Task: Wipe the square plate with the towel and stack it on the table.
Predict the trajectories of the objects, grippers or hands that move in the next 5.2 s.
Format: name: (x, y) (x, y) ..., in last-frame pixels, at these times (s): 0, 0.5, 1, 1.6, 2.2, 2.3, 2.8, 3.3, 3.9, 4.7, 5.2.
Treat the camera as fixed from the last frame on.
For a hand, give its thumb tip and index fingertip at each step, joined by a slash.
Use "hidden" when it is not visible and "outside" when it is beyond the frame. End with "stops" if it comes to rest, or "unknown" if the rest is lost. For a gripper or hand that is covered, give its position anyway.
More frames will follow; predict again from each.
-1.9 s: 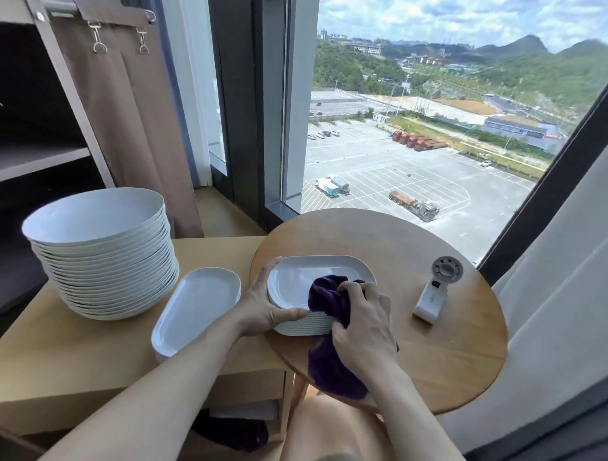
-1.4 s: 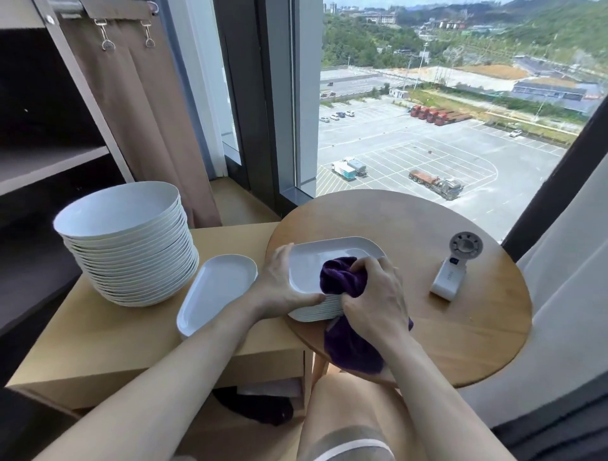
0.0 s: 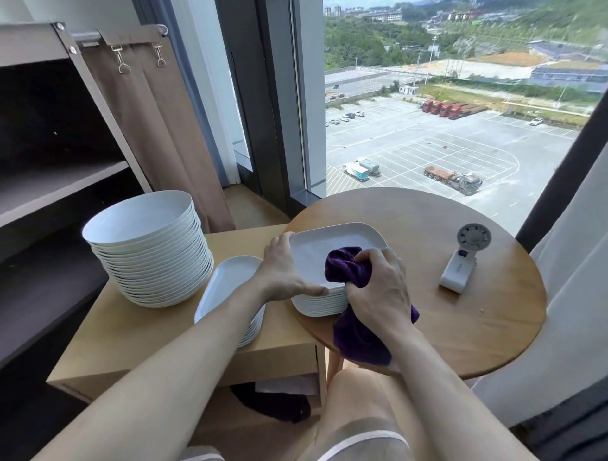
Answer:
purple towel: (359, 307) (350, 309) (342, 311) (338, 317) (338, 321) (341, 318) (362, 308) (361, 318) (354, 323) (349, 315) (362, 317)
white rounded rectangular plate: (338, 254) (315, 261) (286, 271) (233, 284) (229, 295) stops
white rounded rectangular plate: hidden (333, 272) (333, 272) (333, 272) (333, 272) (333, 272) (333, 272) (334, 263) (329, 263) (328, 261) (322, 263)
left hand: (327, 290)/(294, 235) (289, 265)/(272, 252) (239, 291)/(245, 278) (200, 319)/(203, 304) (202, 316)/(200, 328) (202, 318)/(193, 326) (296, 283)/(275, 253) (327, 293)/(299, 247) stops
right hand: (349, 282)/(355, 260) (335, 293)/(336, 269) (323, 299)/(319, 276) (322, 305)/(315, 281) (322, 305)/(315, 281) (326, 300)/(319, 277) (376, 272)/(378, 250) (370, 281)/(364, 264) (332, 275)/(321, 277) (317, 247)/(310, 247) (354, 268)/(356, 266)

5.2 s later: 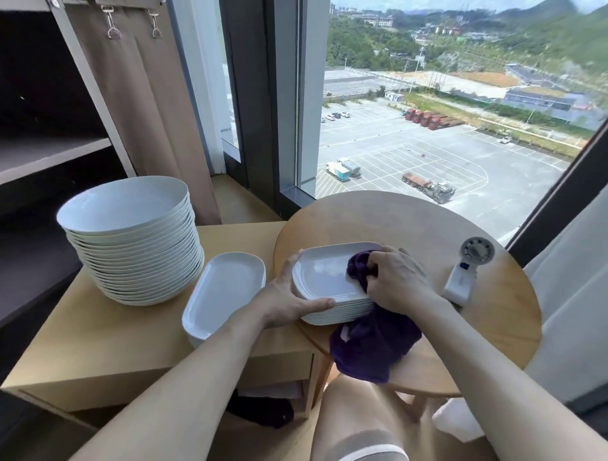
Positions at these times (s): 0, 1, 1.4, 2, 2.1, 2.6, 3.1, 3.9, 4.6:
purple towel: (371, 328) (353, 327) (371, 324) (360, 332) (356, 333) (352, 325) (377, 327) (350, 331) (373, 328)
right hand: (365, 276)/(366, 273) (322, 264)/(314, 257) (366, 260)/(363, 253) (340, 283)/(328, 284) (328, 280)/(315, 280) (329, 256)/(317, 252) (382, 273)/(374, 269) (313, 266)/(304, 266) (386, 273)/(371, 270)

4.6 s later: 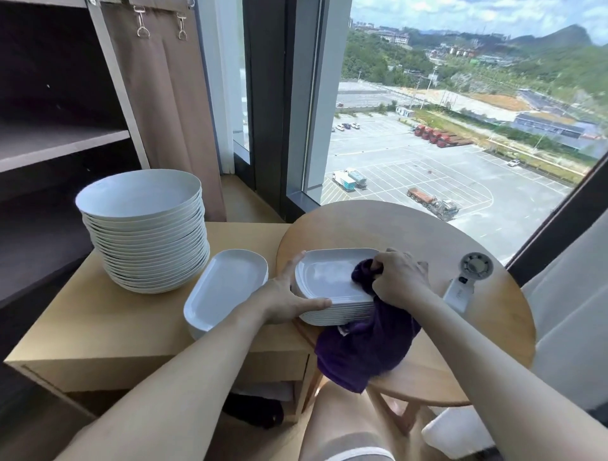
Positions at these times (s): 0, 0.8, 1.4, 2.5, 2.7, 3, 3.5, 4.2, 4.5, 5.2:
purple towel: (369, 333) (347, 337) (352, 325) (339, 330) (340, 332) stops
white rounded rectangular plate: (344, 276) (350, 275) (346, 277) (349, 275) (351, 275) (349, 275) (352, 276) (352, 275) (351, 273) (305, 280)
left hand: (333, 305)/(306, 249) (316, 283)/(301, 249) (328, 288)/(304, 249) (334, 304)/(307, 250) (333, 302)/(306, 248) (331, 304)/(304, 251) (341, 306)/(329, 242) (337, 306)/(317, 244) (338, 305)/(320, 245) (310, 314)/(275, 271)
right hand: (385, 280)/(371, 276) (322, 279)/(311, 275) (350, 260)/(341, 255) (342, 320)/(339, 292) (346, 312)/(337, 285) (355, 306)/(341, 287) (368, 302)/(359, 285) (365, 303)/(358, 284) (365, 302)/(358, 283) (351, 307)/(339, 287)

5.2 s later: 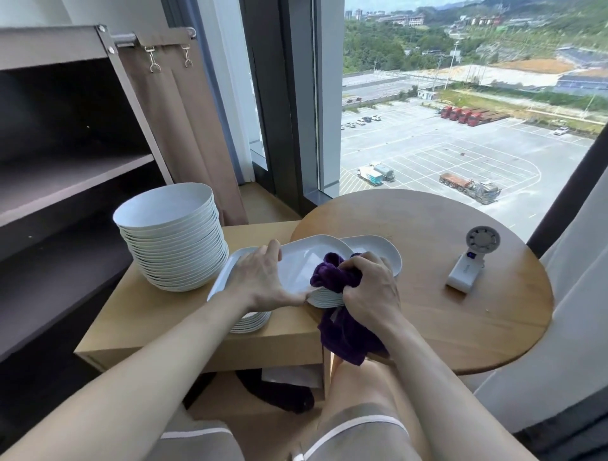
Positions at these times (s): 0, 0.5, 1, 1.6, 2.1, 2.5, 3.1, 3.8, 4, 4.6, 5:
purple towel: (344, 310) (339, 317) (338, 316) (343, 313) (367, 308) (363, 309) (351, 312) (342, 308) (345, 306) (367, 315) (346, 315)
white rounded rectangular plate: (304, 265) (250, 273) (245, 281) stops
white rounded rectangular plate: (366, 256) (366, 256) (366, 256) (366, 256) (344, 262) stops
left hand: (310, 295)/(278, 260) (262, 297)/(216, 274) (266, 297)/(214, 284) (304, 273)/(278, 247) (335, 287)/(305, 238) (337, 290)/(308, 243) (339, 292)/(310, 243) (325, 288)/(311, 242) (326, 289)/(311, 243) (327, 294)/(306, 247) (326, 294)/(307, 246)
right hand: (349, 287)/(336, 269) (339, 294)/(323, 277) (339, 297)/(320, 280) (350, 289)/(334, 272) (395, 266)/(397, 247) (373, 274)/(378, 250) (355, 281)/(333, 271) (318, 265)/(309, 258) (335, 256)/(320, 246) (387, 273)/(369, 276) (326, 279)/(306, 266)

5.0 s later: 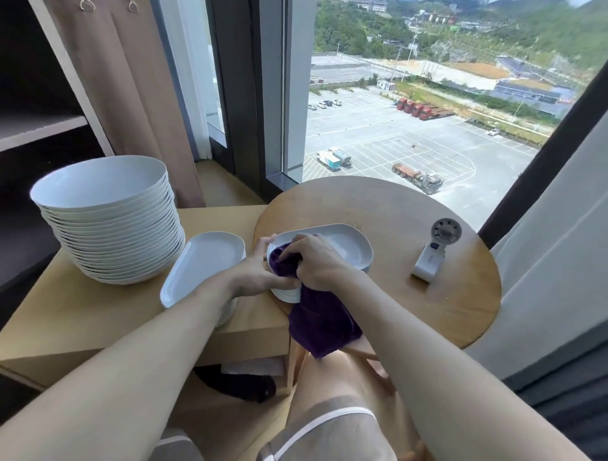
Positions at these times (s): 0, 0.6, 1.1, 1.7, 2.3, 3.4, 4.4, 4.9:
purple towel: (319, 309) (338, 297) (356, 305) (346, 305) (340, 300) (343, 308) (343, 297) (353, 307)
right hand: (300, 271)/(278, 258) (334, 237)/(324, 242) (350, 251)/(351, 265) (308, 268)/(301, 253) (279, 241)/(286, 235) (303, 268)/(305, 263) (304, 231)/(314, 227) (331, 260)/(333, 256)

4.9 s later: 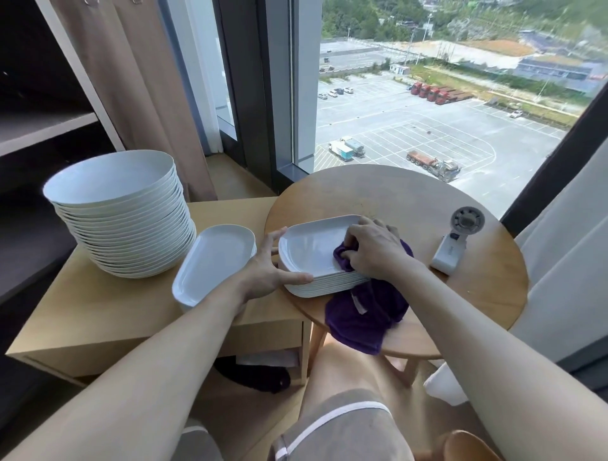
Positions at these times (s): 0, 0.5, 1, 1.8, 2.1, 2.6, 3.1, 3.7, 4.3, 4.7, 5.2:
purple towel: (367, 299) (354, 298) (357, 289) (365, 294) (362, 299) (361, 292) (358, 292) (357, 302) stops
white rounded rectangular plate: (327, 246) (333, 243) (334, 243) (328, 245) (329, 246) (333, 245) stops
left hand: (316, 281)/(289, 229) (313, 281)/(288, 228) (313, 281)/(291, 230) (312, 279)/(287, 227) (313, 279)/(287, 228) (313, 280)/(288, 226) (313, 280)/(289, 228) (315, 280)/(286, 228) (336, 278)/(300, 221) (338, 278)/(295, 224) (337, 280)/(302, 227)
right hand: (343, 252)/(345, 247) (301, 260)/(303, 256) (292, 234)/(292, 229) (349, 233)/(353, 228) (340, 248)/(348, 250) (320, 287)/(321, 264) (326, 287)/(311, 253) (354, 280)/(339, 258) (356, 277)/(344, 256) (353, 273)/(345, 254) (351, 274)/(345, 256)

